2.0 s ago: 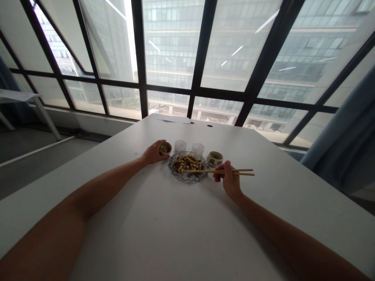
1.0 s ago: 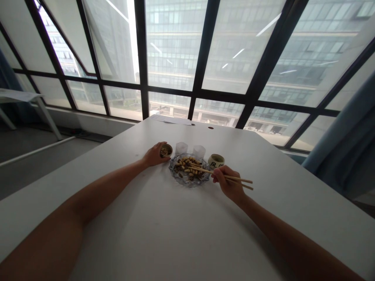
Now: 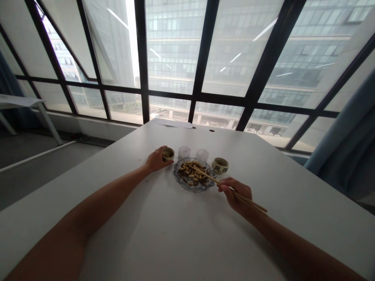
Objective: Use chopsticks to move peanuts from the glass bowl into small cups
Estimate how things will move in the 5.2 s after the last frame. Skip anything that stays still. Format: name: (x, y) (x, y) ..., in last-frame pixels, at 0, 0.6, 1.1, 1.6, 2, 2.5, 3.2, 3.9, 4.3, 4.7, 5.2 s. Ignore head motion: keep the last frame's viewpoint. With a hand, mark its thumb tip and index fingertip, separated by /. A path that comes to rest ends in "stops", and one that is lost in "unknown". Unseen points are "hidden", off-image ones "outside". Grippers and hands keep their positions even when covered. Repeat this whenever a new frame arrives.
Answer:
pair of wooden chopsticks: (227, 188) (232, 179) (230, 185) (223, 162) (229, 156) (231, 168) (235, 179) (230, 178) (227, 179) (226, 181) (227, 164)
left hand: (172, 161)/(168, 147) (177, 152)/(171, 142) (184, 153)/(185, 138) (185, 155)/(189, 139) (185, 154)/(186, 141) (186, 156)/(182, 143) (171, 159)/(164, 149) (171, 160)/(165, 150) (172, 162)/(167, 149) stops
right hand: (221, 185)/(220, 188) (232, 170)/(228, 178) (224, 178)/(222, 185) (214, 157)/(215, 162) (226, 146)/(221, 156) (225, 158)/(222, 168) (240, 170)/(231, 177) (234, 168)/(227, 177) (231, 170)/(225, 178) (230, 170)/(225, 179) (227, 153)/(219, 162)

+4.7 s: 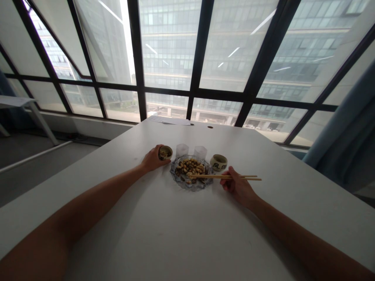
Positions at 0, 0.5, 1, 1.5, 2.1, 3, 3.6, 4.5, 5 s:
pair of wooden chopsticks: (225, 177) (225, 160) (209, 145) (211, 165) (223, 181) (238, 175) (224, 159) (226, 154) (226, 152)
left hand: (169, 160)/(164, 147) (169, 161)/(165, 147) (170, 161)/(166, 147) (169, 160)/(165, 147) (169, 159)/(164, 147) (168, 157)/(161, 148) (187, 151)/(180, 138) (184, 152)/(183, 138) (177, 151)/(174, 143)
right hand: (229, 166)/(224, 176) (225, 149)/(218, 158) (204, 132)/(202, 146) (200, 157)/(203, 169) (219, 181)/(217, 182) (238, 164)/(231, 171) (218, 153)/(216, 160) (218, 142)/(217, 158) (221, 139)/(221, 155)

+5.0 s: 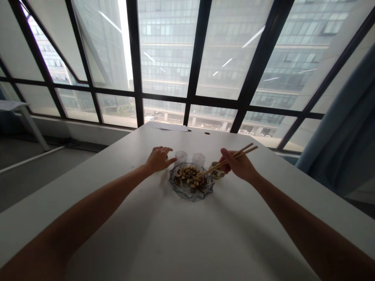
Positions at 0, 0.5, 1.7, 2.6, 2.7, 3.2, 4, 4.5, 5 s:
pair of wooden chopsticks: (226, 161) (218, 160) (217, 169) (223, 161) (226, 160) (229, 157) (223, 160) (223, 163) (223, 168)
small translucent plastic cup: (181, 157) (181, 157) (181, 157) (181, 157) (181, 157) (181, 155) (188, 151) (181, 156) (181, 157)
left hand: (176, 159)/(173, 151) (166, 163)/(164, 154) (166, 163)/(163, 154) (168, 161)/(165, 151) (172, 160)/(170, 149) (184, 158)/(181, 146) (189, 157)/(188, 143) (183, 156)/(179, 147) (166, 163)/(163, 153)
right hand: (221, 149)/(220, 163) (212, 150)/(212, 163) (204, 163)/(210, 174) (219, 150)/(218, 160) (219, 151)/(218, 161) (226, 146)/(223, 157) (219, 153)/(215, 160) (213, 157)/(216, 168) (208, 168)/(217, 175)

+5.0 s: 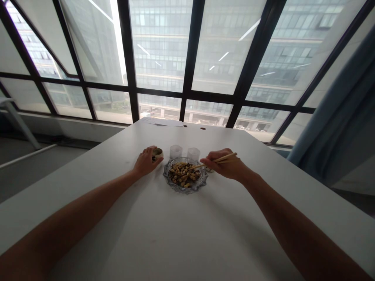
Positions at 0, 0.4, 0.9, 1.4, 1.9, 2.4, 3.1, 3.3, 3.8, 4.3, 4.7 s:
pair of wooden chopsticks: (215, 161) (213, 162) (217, 157) (224, 155) (224, 150) (250, 143) (252, 144) (247, 146) (247, 148) (244, 147) (214, 158)
green ceramic cup with black characters: (210, 168) (210, 168) (210, 168) (210, 168) (210, 168) (210, 168) (217, 158) (217, 160) (215, 162) (210, 165) (210, 165)
left hand: (161, 158)/(157, 148) (160, 156)/(158, 149) (160, 156)/(158, 149) (162, 160)/(158, 147) (161, 159)/(155, 146) (205, 163)/(201, 149) (215, 167)/(216, 152) (217, 170)/(214, 154) (218, 171)/(211, 158) (190, 148)/(187, 141) (158, 155)/(155, 146)
right hand: (200, 160)/(210, 168) (199, 163)/(209, 171) (206, 152)/(211, 162) (213, 146)/(213, 157) (214, 141)/(213, 153) (239, 134)/(239, 147) (239, 137)/(241, 149) (232, 145)/(238, 154) (233, 142)/(239, 154) (236, 136)/(233, 151) (202, 156)/(209, 166)

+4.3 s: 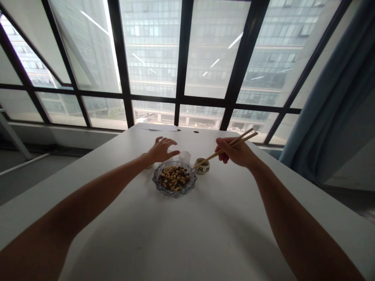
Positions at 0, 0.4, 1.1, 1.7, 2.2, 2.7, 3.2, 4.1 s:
pair of wooden chopsticks: (225, 149) (199, 161) (200, 159) (199, 163) (198, 164) (199, 164) (198, 163) (201, 162)
left hand: (179, 152)/(177, 146) (149, 160)/(146, 151) stops
right hand: (216, 139)/(217, 154) (187, 160)/(196, 169) (189, 156)/(195, 164) (187, 159)/(196, 169) (186, 161)/(197, 171) (187, 160)/(197, 170) (186, 159)/(195, 169) (192, 151)/(198, 164)

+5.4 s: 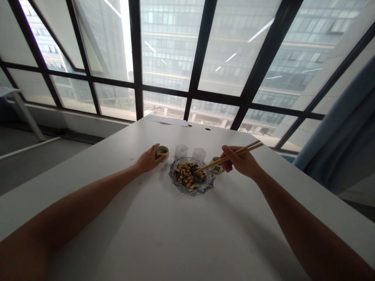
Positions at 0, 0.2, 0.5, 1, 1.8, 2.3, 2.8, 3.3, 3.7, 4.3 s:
pair of wooden chopsticks: (229, 158) (228, 158) (225, 162) (231, 154) (234, 153) (241, 152) (239, 154) (220, 153) (218, 164) (222, 158)
small translucent plastic cup: (182, 151) (182, 151) (182, 151) (182, 151) (182, 151) (183, 150) (189, 143) (189, 145) (184, 149) (182, 151)
left hand: (165, 156)/(160, 145) (165, 156)/(161, 145) (165, 156)/(161, 146) (167, 158)/(162, 146) (166, 156)/(160, 147) (187, 152)/(181, 139) (186, 149)/(193, 135) (189, 152)/(192, 137) (188, 153)/(184, 141) (168, 157)/(167, 147)
right hand: (221, 146)/(221, 159) (221, 146)/(221, 160) (214, 153)/(219, 166) (227, 140)/(224, 154) (231, 140)/(226, 153) (234, 141)/(230, 153) (236, 144)/(228, 153) (214, 147)/(211, 152) (211, 149)/(212, 168) (216, 146)/(215, 161)

